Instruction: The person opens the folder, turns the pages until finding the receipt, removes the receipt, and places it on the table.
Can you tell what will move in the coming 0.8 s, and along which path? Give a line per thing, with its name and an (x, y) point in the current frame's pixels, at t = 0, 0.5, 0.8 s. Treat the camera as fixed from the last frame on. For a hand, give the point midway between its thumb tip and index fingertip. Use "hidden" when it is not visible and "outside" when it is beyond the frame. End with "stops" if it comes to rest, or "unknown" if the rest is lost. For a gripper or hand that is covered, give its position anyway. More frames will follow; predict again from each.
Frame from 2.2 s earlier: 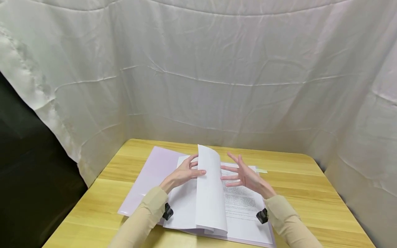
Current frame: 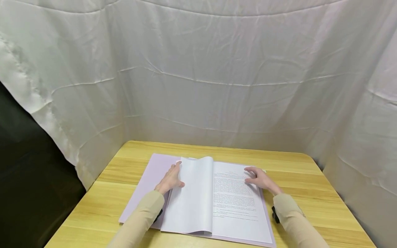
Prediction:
left hand: (184, 173) (188, 177) (191, 179)
right hand: (245, 175) (245, 170) (247, 167)

